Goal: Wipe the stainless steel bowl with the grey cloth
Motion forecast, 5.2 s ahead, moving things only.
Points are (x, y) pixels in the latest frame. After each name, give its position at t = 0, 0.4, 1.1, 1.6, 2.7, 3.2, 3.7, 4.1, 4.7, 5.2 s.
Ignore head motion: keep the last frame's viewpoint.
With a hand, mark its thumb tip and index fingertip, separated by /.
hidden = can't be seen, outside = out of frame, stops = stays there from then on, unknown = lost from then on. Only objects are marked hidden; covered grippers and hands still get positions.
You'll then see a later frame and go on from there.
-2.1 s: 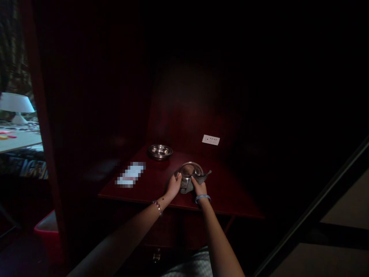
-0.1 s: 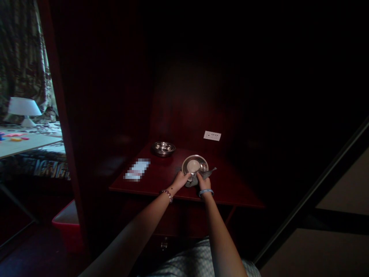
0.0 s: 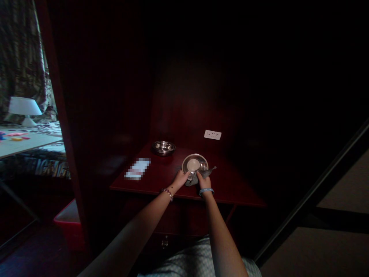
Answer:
left hand: (190, 172)/(192, 169) (187, 169)/(189, 170) (188, 166)/(186, 162) (193, 174)/(193, 173) (188, 168)/(189, 167) (190, 172)/(191, 171) (189, 171)/(190, 172) (188, 168)/(189, 169) stops

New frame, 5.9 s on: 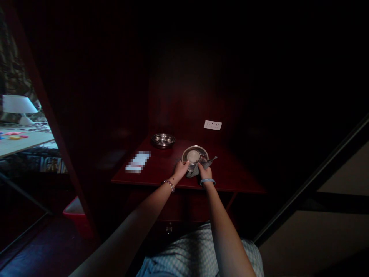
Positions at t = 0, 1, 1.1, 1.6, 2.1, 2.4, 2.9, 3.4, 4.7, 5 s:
left hand: (189, 161)/(190, 162) (190, 160)/(191, 161) (190, 160)/(191, 160) (190, 163)/(191, 162) (191, 162)/(191, 159) (196, 165)/(194, 156) (192, 163)/(193, 158) (188, 157)/(190, 158) stops

